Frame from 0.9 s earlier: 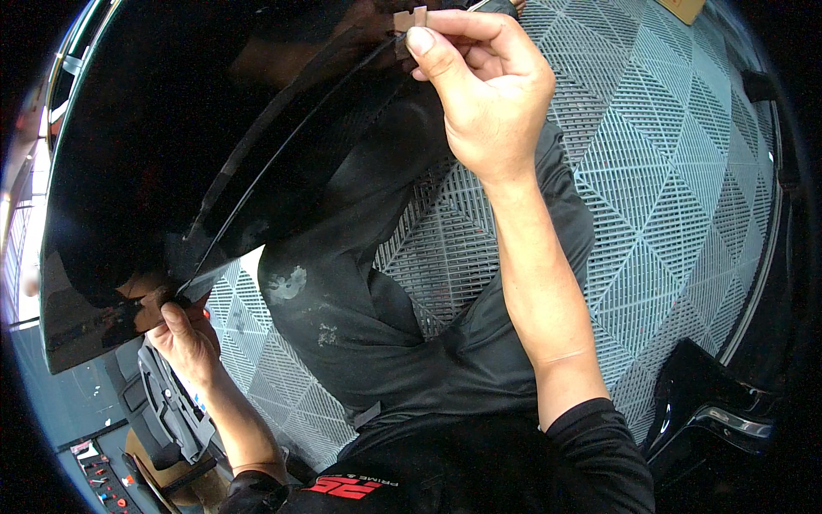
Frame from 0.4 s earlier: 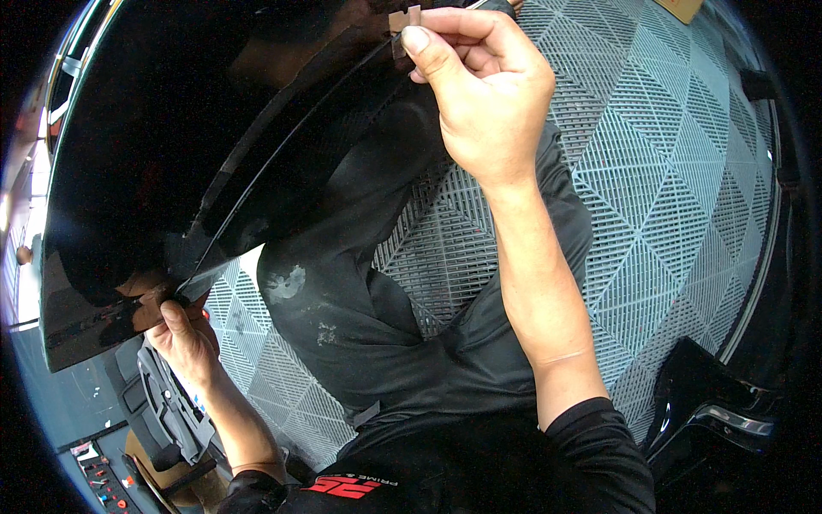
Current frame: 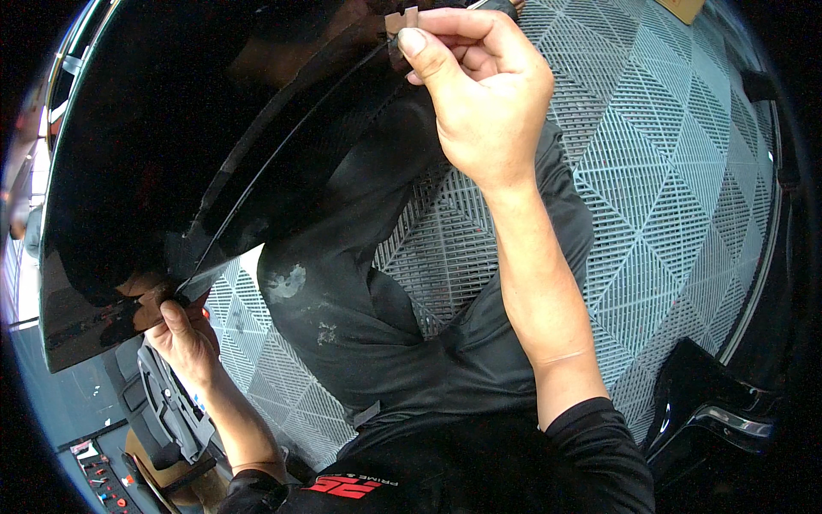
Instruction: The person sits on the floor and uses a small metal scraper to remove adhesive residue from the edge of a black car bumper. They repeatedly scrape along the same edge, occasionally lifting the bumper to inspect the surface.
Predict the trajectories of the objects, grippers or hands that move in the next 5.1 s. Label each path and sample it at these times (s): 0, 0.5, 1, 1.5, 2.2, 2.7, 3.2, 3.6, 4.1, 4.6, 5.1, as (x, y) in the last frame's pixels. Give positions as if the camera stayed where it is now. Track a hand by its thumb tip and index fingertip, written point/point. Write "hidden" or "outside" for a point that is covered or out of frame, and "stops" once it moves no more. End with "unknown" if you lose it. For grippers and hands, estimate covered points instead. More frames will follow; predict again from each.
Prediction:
small metal scraper blade: (411, 18) (402, 24) (390, 34) (377, 43) (358, 58) (347, 70) (335, 82) (328, 90) (325, 92) (313, 105) (301, 125)
thin black adhesive strip: (290, 135) (286, 141) (279, 149) (274, 158) (272, 166) (265, 173) (262, 180) (262, 183) stops
right hand: (407, 43)/(416, 28) (397, 50)/(408, 31) (382, 56)/(398, 36) (369, 65)/(384, 51) (353, 81)/(366, 60) (346, 93)/(356, 71) (333, 106)/(344, 79) (323, 113)/(335, 99) (321, 114)/(332, 96) (316, 129)/(324, 109) (309, 145)/(313, 128)

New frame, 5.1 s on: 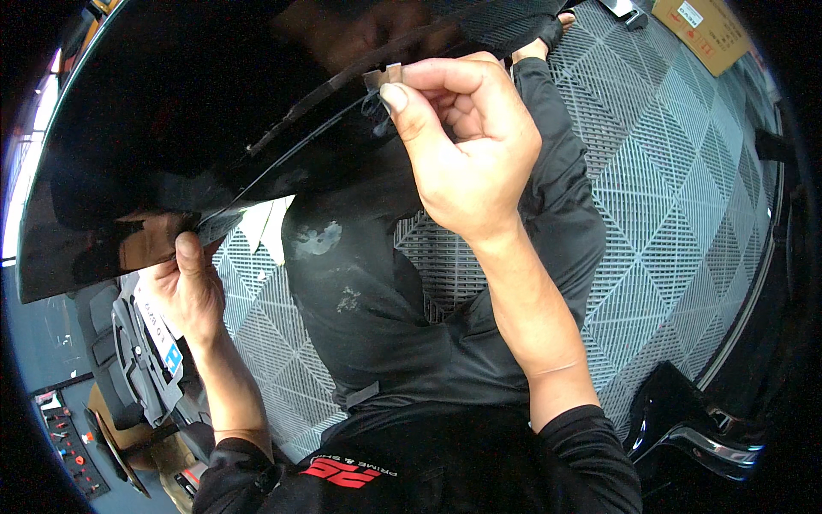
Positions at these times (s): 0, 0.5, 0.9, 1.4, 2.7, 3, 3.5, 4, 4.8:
small metal scraper blade: (393, 73) (375, 90) (365, 99) (347, 112) (307, 153) (303, 150) (297, 158) (293, 158) (285, 167)
thin black adhesive strip: (321, 128) (320, 130) (323, 130) (324, 132) (304, 178) (299, 180) (290, 189) (292, 190) (281, 198)
left hand: (177, 244)/(180, 208) (181, 245)/(189, 212) (183, 242)/(187, 208) (195, 239)/(199, 212) (217, 233)/(219, 206) (216, 228)/(220, 201) (220, 230)/(222, 202) stops
right hand: (393, 96)/(408, 80) (371, 107)/(386, 96) (371, 118)/(377, 98) (346, 127)/(355, 117) (302, 170)/(310, 160) (299, 168)/(305, 158) (293, 174)/(298, 164) (289, 175)/(294, 165) (290, 181)/(285, 166)

